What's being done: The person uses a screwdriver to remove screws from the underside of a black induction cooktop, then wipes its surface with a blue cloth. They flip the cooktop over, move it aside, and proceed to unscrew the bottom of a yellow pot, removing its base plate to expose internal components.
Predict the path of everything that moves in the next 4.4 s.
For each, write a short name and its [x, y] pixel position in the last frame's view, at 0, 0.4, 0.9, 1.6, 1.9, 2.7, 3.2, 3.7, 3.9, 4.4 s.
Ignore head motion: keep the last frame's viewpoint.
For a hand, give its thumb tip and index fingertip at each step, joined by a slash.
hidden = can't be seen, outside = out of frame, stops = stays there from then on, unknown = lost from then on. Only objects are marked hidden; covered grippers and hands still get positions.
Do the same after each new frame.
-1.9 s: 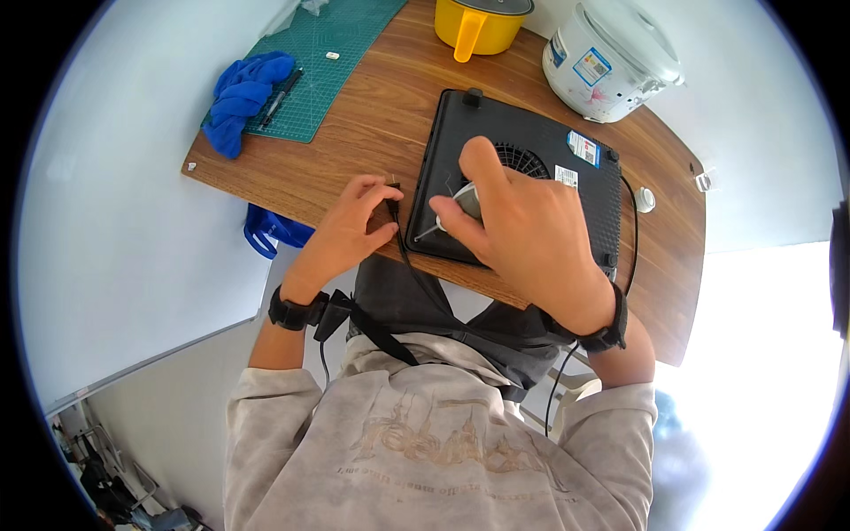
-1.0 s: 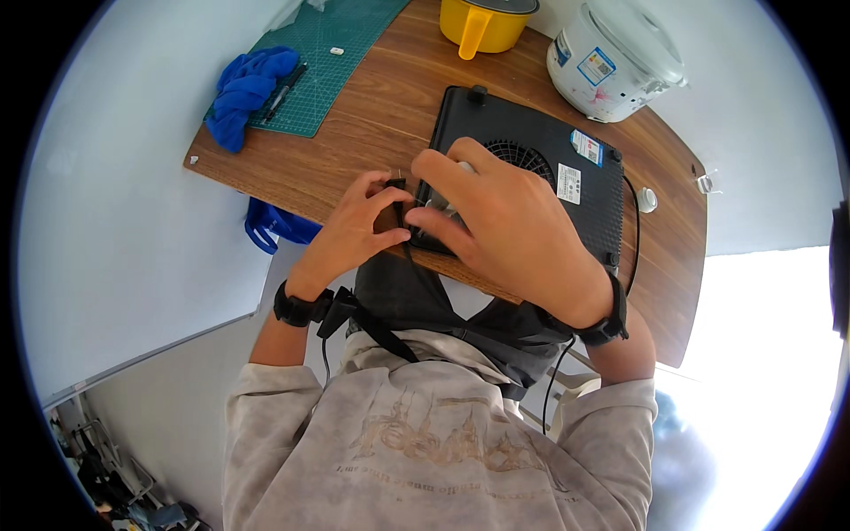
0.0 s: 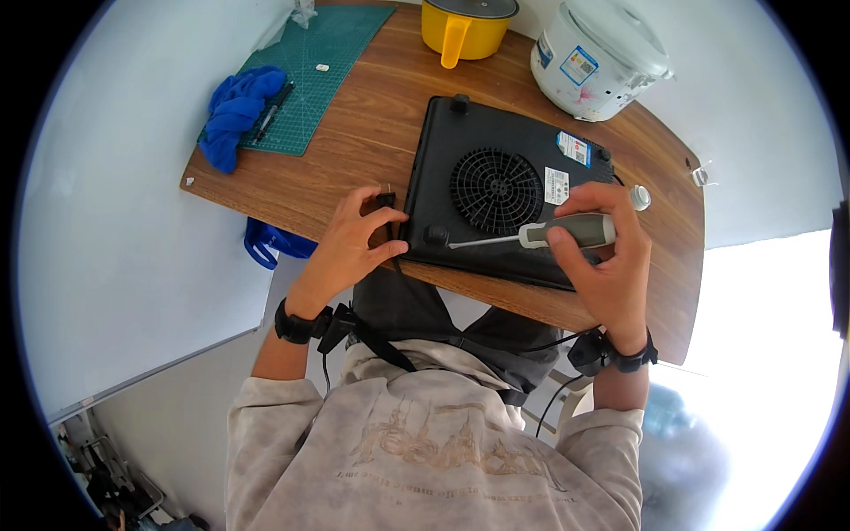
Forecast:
gray-handled screwdriver: [535, 235] [570, 226] [658, 274] [649, 271] [649, 271] [679, 285] stops
black power cord with plug: [551, 345] [551, 345] [551, 345] [551, 345] [551, 345] [650, 281] [660, 311] [667, 286] [666, 282] [671, 285]
left hand: [403, 249]/[400, 220] [404, 261]/[398, 224] [396, 264]/[398, 225] [389, 270]/[395, 222] [388, 272]/[398, 221] [386, 280]/[388, 262] [445, 231]/[454, 208] [405, 166]/[395, 148] [413, 174]/[405, 156] [408, 179]/[408, 161]
right hand: [554, 231]/[573, 198] [591, 240]/[618, 232] [659, 293]/[672, 310] [654, 291]/[660, 299] [648, 291]/[663, 286] [576, 302]/[588, 283] [520, 306]/[528, 279] [607, 229]/[610, 227] [608, 227]/[614, 214] [586, 222]/[596, 200]

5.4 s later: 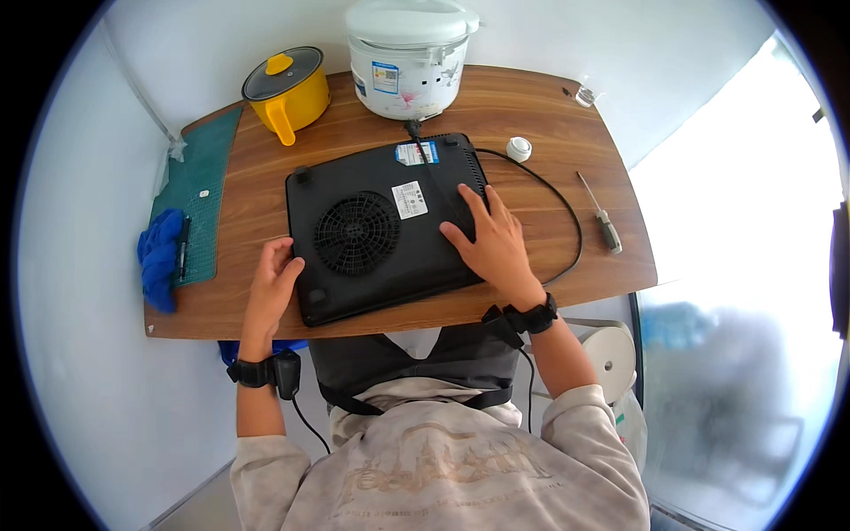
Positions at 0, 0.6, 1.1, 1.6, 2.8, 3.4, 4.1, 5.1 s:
black induction cooktop: [386, 227] [388, 228] [387, 226] [394, 211] [500, 154] [532, 136] [412, 207] [375, 224]
black power cord with plug: [579, 232] [577, 226] [575, 221] [574, 209] [568, 129] hidden hidden [491, 297]
left hand: [297, 260]/[292, 240] [287, 253]/[285, 243] [270, 248]/[274, 230] [294, 260]/[283, 197] [411, 131]/[430, 84] [309, 115]/[300, 96] [296, 268]/[295, 241] [285, 265]/[291, 256]
right hand: [445, 229]/[464, 187] [453, 223]/[457, 189] [461, 225]/[461, 195] [491, 212]/[482, 191] [513, 245]/[553, 202] [599, 236]/[612, 200] [506, 198]/[493, 193] [437, 183]/[435, 183]

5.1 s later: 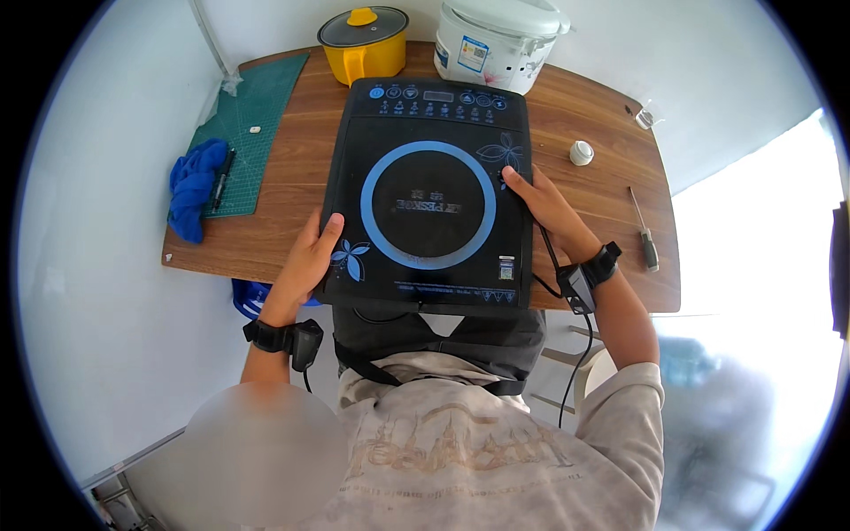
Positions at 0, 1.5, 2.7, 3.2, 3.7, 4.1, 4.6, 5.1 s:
blue cloth: [195, 185] [195, 185] [195, 185] [195, 185] [183, 179] [243, 125] [436, 227] [435, 235]
black power cord with plug: [546, 283] [557, 269] [581, 216] stops
left hand: [337, 213]/[339, 207] [337, 209]/[336, 208] [330, 270]/[342, 261] [211, 216]/[202, 208] [171, 195]/[157, 184] [225, 156]/[208, 127] [404, 246]/[395, 190] [353, 252]/[333, 229]
right hand: [508, 165]/[500, 166] [518, 192]/[508, 184] [564, 212]/[563, 194] [591, 213]/[587, 200] [609, 214]/[607, 198] [560, 202]/[577, 133] [444, 250]/[428, 193] [441, 281]/[412, 228]

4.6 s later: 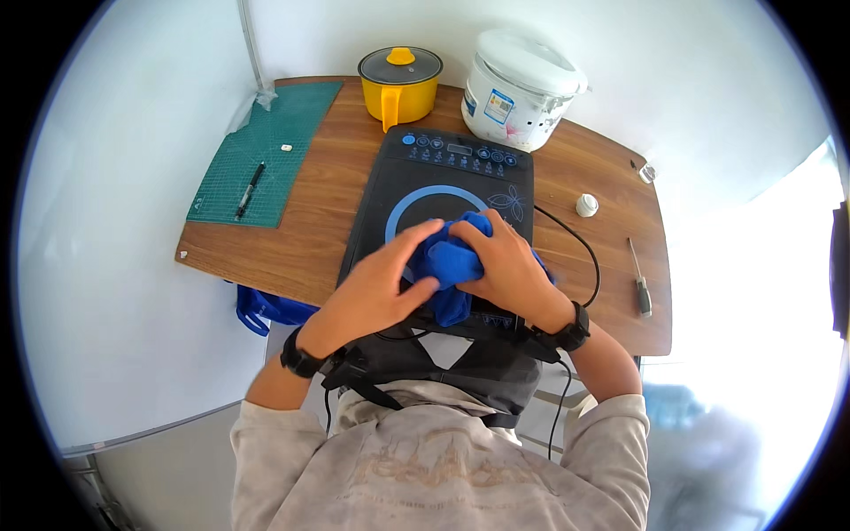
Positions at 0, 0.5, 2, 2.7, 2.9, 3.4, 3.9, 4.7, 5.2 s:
blue cloth: [456, 263] [452, 270] [445, 166] [408, 231] [469, 182] [447, 155] [480, 300] [498, 178] [373, 314]
left hand: [426, 277]/[423, 226] [374, 278]/[354, 255] [375, 281]/[361, 254] [373, 279]/[361, 255] [371, 281]/[360, 256] [370, 276]/[359, 255] [368, 275]/[358, 256] [368, 275]/[356, 256] [337, 258]/[360, 261]
right hand: [460, 284]/[452, 232] [454, 313]/[433, 262] [438, 169]/[450, 146] [414, 254]/[405, 212] [458, 191]/[471, 168] [448, 163]/[461, 145] [490, 331]/[475, 292] [483, 183]/[506, 169] [383, 344]/[367, 304]

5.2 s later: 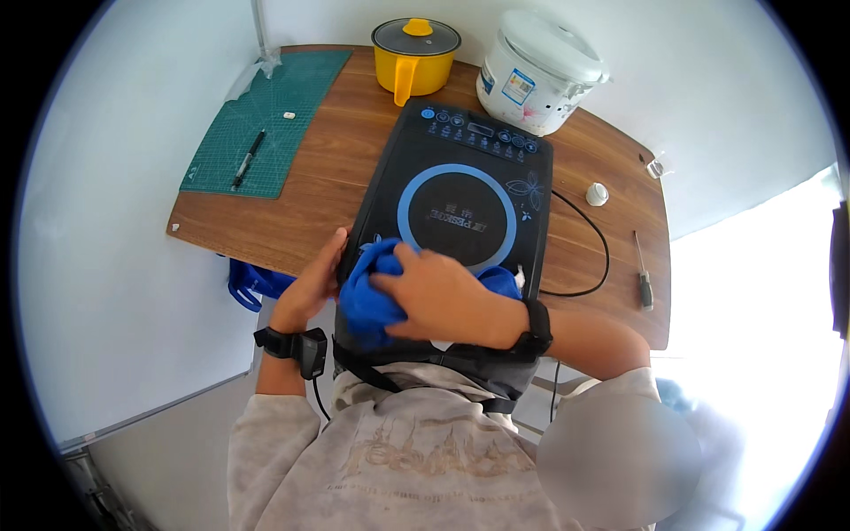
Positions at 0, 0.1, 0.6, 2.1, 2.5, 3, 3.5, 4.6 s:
blue cloth: [381, 295] [379, 325] [456, 227] [349, 89] [335, 164] [255, 370] [309, 149] [312, 111]
left hand: [341, 233]/[363, 236] [337, 230]/[362, 237] [335, 222]/[346, 210] [339, 112]/[351, 85] [316, 188]/[337, 161] [232, 362]/[250, 350] [291, 171]/[290, 135] [291, 108]/[285, 91]
right hand: [389, 326]/[374, 284] [395, 358]/[372, 315] [516, 183]/[463, 172] [532, 238]/[526, 198] [539, 253]/[527, 214] [548, 265]/[536, 226] [555, 264]/[549, 227] [557, 284]/[556, 252]

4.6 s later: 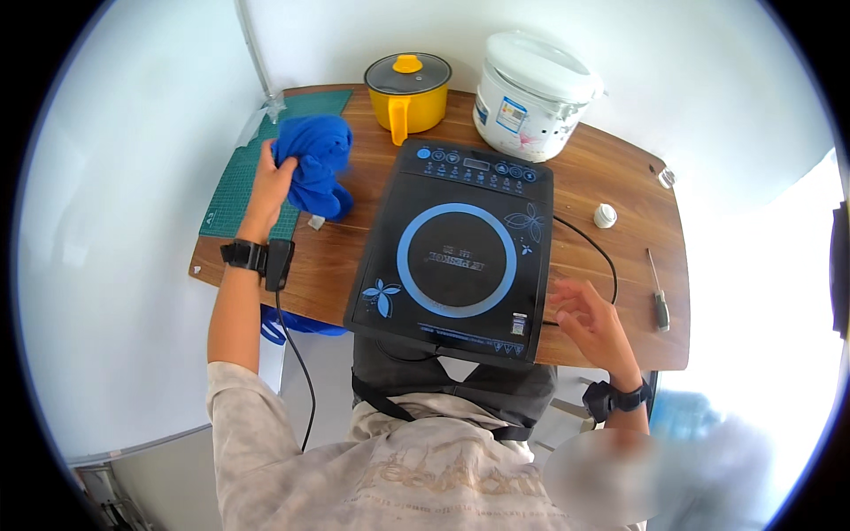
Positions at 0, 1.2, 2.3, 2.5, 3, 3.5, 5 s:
black induction cooktop: [458, 248] [458, 248] [458, 246] [462, 239] [484, 201] [491, 182] [434, 272]
blue cloth: [313, 162] [222, 226] [213, 236] stops
black power cord with plug: [612, 268] [612, 268] [612, 268] [572, 322] [584, 328] [534, 291] [603, 250]
left hand: [296, 157]/[290, 140] [217, 235]/[200, 211] [380, 206]/[379, 210] [375, 195]/[372, 192] [345, 171]/[342, 158] [329, 200]/[314, 150] [334, 258]/[331, 243]
right hand: [561, 318]/[558, 285] [603, 297]/[605, 275] [542, 242]/[548, 237] [554, 240]/[561, 231] [591, 228]/[604, 214] [600, 250]/[629, 218] [531, 297]/[533, 292]

